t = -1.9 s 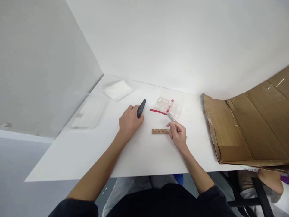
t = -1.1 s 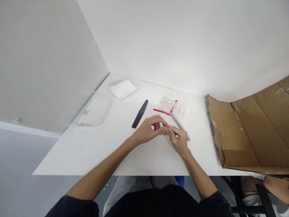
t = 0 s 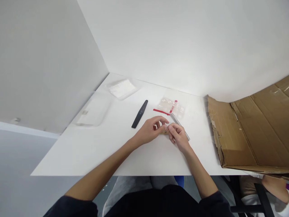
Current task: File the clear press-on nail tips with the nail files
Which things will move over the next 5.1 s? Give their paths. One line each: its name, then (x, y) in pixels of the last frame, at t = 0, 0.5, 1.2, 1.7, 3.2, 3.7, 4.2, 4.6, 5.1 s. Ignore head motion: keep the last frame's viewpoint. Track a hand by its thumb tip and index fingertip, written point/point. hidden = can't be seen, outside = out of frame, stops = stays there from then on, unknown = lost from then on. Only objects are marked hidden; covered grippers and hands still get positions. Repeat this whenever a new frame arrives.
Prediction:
grey nail buffer: (179, 125) (179, 125) (178, 124) (184, 124) hidden hidden hidden (185, 120) (208, 80)
left hand: (167, 126)/(167, 126) (167, 124)/(163, 127) (166, 123)/(162, 126) (165, 121)/(160, 124) unknown
right hand: (169, 125)/(167, 132) (178, 121)/(176, 123) (176, 125)/(176, 124) (177, 123)/(177, 122) unknown

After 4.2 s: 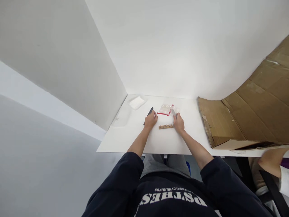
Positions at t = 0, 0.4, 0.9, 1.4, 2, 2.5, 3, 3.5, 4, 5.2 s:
grey nail buffer: hidden (175, 116) (178, 97) (175, 88) (175, 88) (174, 86) (173, 84) (177, 84) (176, 87) (176, 90)
left hand: (158, 115)/(156, 114) (155, 115)/(155, 115) (164, 99)/(163, 101) (171, 85)/(171, 86) (171, 84)/(171, 87) (173, 80)/(171, 87) (172, 82)/(171, 88) (173, 83)/(171, 89) (173, 80)/(171, 87) (172, 85)/(174, 87)

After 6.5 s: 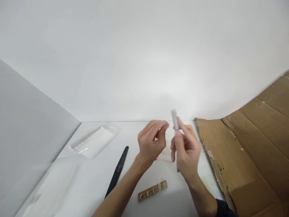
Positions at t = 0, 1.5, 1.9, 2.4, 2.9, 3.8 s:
grey nail buffer: (176, 129) (174, 124) (168, 122) stops
clear press-on nail tip: (169, 125) (167, 124) (165, 123) (161, 121) (165, 125) (166, 124)
right hand: (177, 132)/(175, 117) (175, 131)/(173, 116) (175, 131)/(171, 116) stops

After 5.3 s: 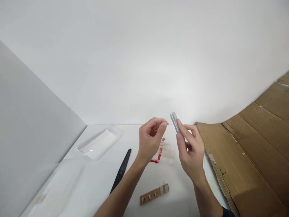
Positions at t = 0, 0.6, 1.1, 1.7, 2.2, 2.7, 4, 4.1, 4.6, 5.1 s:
grey nail buffer: (177, 127) (171, 124) (172, 124) (179, 125) (173, 127) (171, 127) (177, 127) (175, 126) (177, 127) (180, 126)
clear press-on nail tip: (168, 124) (166, 123) (167, 122) (168, 124) (171, 128) (166, 125) (174, 130) (173, 129) (174, 130) (170, 127)
left hand: (165, 121)/(167, 127) (165, 121)/(167, 127) (167, 121)/(167, 127) (168, 121)/(167, 128) (169, 126)/(171, 132) (166, 124)/(168, 130) (170, 129)/(173, 132) (170, 129)/(174, 133) (171, 129)/(175, 134) (169, 124)/(169, 131)

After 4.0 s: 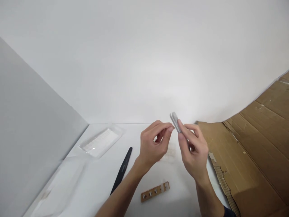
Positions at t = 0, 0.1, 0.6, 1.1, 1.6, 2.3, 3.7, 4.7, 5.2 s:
grey nail buffer: (177, 126) (175, 125) (177, 126) (180, 125) (181, 122) (185, 130) (188, 128) (176, 129) (175, 129)
clear press-on nail tip: (174, 128) (173, 128) (175, 128) (170, 126) (169, 124) (173, 130) (172, 126) stops
left hand: (170, 128)/(174, 131) (170, 128)/(174, 132) (171, 128)/(175, 133) (170, 122)/(170, 130) (169, 121)/(168, 128) (175, 129)/(170, 139) (174, 122)/(174, 132) (170, 122)/(169, 130) (169, 123)/(169, 132)
right hand: (181, 134)/(176, 120) (180, 135)/(175, 120) (181, 134)/(176, 119) (181, 133)/(177, 119) (181, 130)/(179, 117) (171, 137)/(172, 130) (175, 130)/(178, 130) (175, 134)/(171, 118) (178, 130)/(178, 116)

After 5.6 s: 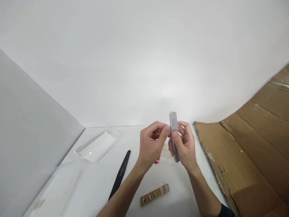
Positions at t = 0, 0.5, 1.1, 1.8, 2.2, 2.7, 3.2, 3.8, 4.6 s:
grey nail buffer: (174, 135) (179, 129) (173, 126) (177, 126) (175, 124) (178, 124) (178, 126) (174, 124) (176, 131)
left hand: (169, 126)/(169, 135) (167, 123)/(167, 130) (167, 123)/(167, 129) (164, 124)/(166, 130) (164, 126)/(167, 132) (166, 128)/(169, 134) stops

